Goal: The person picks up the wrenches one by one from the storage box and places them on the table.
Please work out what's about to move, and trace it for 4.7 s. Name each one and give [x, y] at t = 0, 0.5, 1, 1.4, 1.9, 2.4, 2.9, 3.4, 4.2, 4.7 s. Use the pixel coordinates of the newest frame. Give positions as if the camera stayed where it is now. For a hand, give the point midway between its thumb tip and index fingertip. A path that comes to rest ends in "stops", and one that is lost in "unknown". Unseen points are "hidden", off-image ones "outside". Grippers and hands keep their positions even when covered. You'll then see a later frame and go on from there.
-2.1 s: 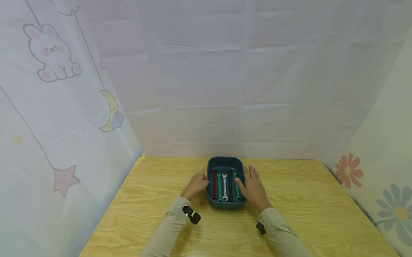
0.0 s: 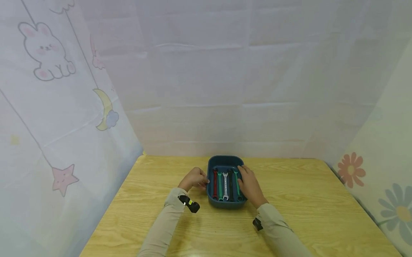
right hand: [243, 173] [240, 174] [240, 176] [238, 177] [238, 178] [240, 182] stops

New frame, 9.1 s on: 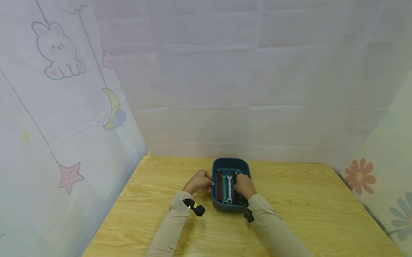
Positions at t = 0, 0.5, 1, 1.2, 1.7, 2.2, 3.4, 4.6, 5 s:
green wrench: [238, 187] [239, 187] [240, 186] [241, 186] [241, 185] [242, 184] [244, 182] [246, 181] [247, 180]
right hand: [242, 187] [244, 186] [244, 187] [244, 187] [246, 185] [246, 185] [248, 182] [251, 180] [251, 179]

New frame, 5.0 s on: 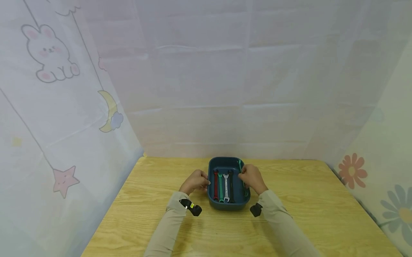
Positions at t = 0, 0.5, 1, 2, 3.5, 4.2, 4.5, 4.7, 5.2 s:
green wrench: [243, 178] [245, 177] [246, 176] [249, 176] [255, 179] [256, 181] stops
right hand: [247, 177] [248, 176] [251, 176] [254, 175] [258, 178] [259, 180] [260, 180] stops

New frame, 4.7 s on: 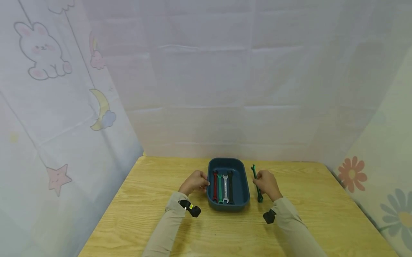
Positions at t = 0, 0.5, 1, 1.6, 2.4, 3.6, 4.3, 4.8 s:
green wrench: [257, 183] [258, 184] [259, 186] [259, 187] [260, 189] [260, 191] stops
right hand: [260, 182] [261, 184] [262, 186] [263, 187] [264, 189] [264, 192] stops

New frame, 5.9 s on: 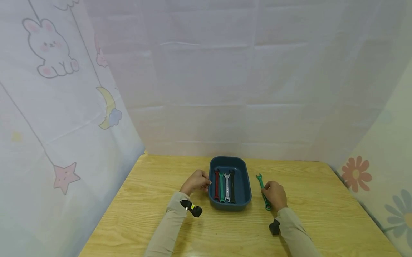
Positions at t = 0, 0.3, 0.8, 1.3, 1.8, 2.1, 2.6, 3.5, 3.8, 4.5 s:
right hand: [269, 192] [268, 192] [268, 192] [269, 189] [268, 186] [268, 185] [268, 183] [267, 179] [266, 178] [265, 176]

